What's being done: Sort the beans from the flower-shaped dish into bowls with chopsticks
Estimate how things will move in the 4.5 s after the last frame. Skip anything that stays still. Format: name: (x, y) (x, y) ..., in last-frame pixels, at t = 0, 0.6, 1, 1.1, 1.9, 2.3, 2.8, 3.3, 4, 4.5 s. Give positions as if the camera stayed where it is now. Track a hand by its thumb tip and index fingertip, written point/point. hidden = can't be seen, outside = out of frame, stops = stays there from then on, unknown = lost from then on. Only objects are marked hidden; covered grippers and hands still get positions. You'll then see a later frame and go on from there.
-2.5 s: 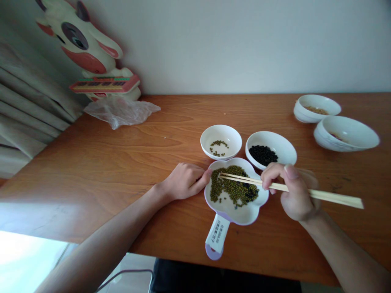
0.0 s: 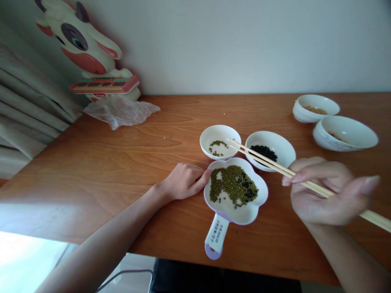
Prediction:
pair of wooden chopsticks: (299, 179) (293, 191) (300, 180) (303, 181) (291, 182) (289, 183) (288, 187) (288, 190) stops
right hand: (368, 175)/(293, 185) (331, 173)/(276, 197) (341, 155)/(285, 186) (339, 155)/(284, 187) (303, 160)/(272, 187) (293, 161)/(270, 189) (294, 167)/(268, 193) (294, 170)/(267, 195) (269, 174)/(271, 193) (292, 166)/(266, 198)

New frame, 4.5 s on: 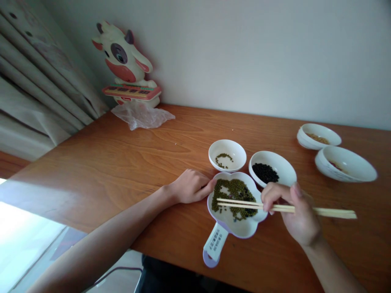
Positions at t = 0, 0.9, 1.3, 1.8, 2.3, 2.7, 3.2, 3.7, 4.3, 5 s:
right hand: (291, 187)/(266, 214) (281, 193)/(263, 215) (277, 195)/(265, 221) (310, 186)/(270, 211) (287, 187)/(265, 211) (289, 188)/(264, 210) (298, 187)/(263, 210) (308, 187)/(268, 209) stops

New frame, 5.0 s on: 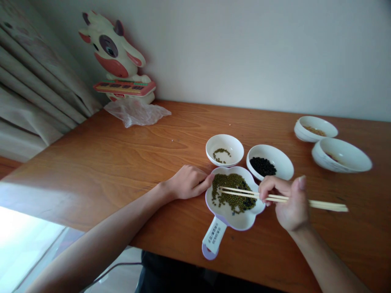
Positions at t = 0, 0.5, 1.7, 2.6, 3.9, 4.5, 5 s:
right hand: (303, 178)/(264, 203) (284, 178)/(262, 201) (292, 180)/(258, 201) (277, 179)/(258, 200) (293, 182)/(261, 202) (287, 183)/(258, 203) (294, 183)/(261, 205)

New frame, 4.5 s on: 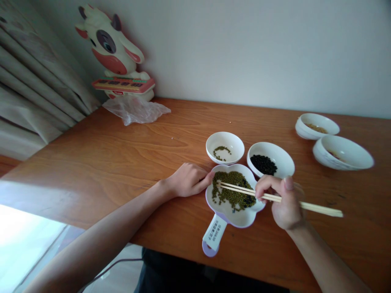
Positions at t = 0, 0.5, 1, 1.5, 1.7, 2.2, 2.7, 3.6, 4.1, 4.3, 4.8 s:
pair of wooden chopsticks: (279, 199) (282, 200) (280, 198) (279, 198) (280, 198) (281, 198) (280, 197) (281, 198) (286, 200) (290, 193) (286, 173)
right hand: (288, 181)/(258, 201) (295, 180)/(262, 202) (300, 180)/(260, 200) (290, 180)/(259, 201) (289, 179)/(259, 201) (307, 181)/(263, 201) (293, 178)/(260, 200) (291, 179)/(261, 202) (310, 180)/(267, 202) (316, 170)/(270, 188) (306, 157)/(298, 180)

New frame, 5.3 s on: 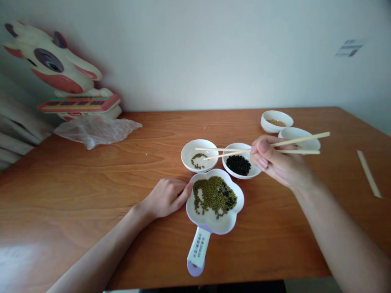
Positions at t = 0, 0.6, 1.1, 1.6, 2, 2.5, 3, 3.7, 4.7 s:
pair of wooden chopsticks: (261, 150) (274, 154) (254, 167) (264, 161) (267, 172) (267, 191) (258, 192) (257, 190) (254, 187)
right hand: (259, 144)/(254, 155) (292, 140)/(265, 161) (277, 143)/(267, 162) (279, 142)/(272, 168) (282, 145)/(266, 176) (268, 178)/(253, 198) (259, 181)/(245, 201) (263, 176)/(247, 199) (275, 165)/(248, 195)

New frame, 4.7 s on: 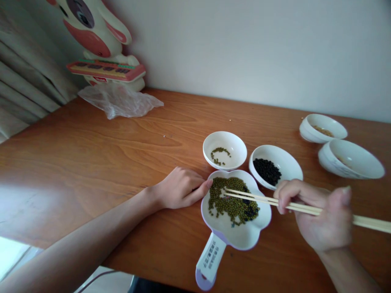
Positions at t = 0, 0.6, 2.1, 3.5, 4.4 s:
pair of wooden chopsticks: (302, 208) (298, 211) (301, 216) (301, 222) (301, 219)
right hand: (355, 191)/(286, 214) (322, 191)/(279, 212) (352, 211)/(277, 217) (336, 213)/(275, 221) (332, 209)/(271, 217)

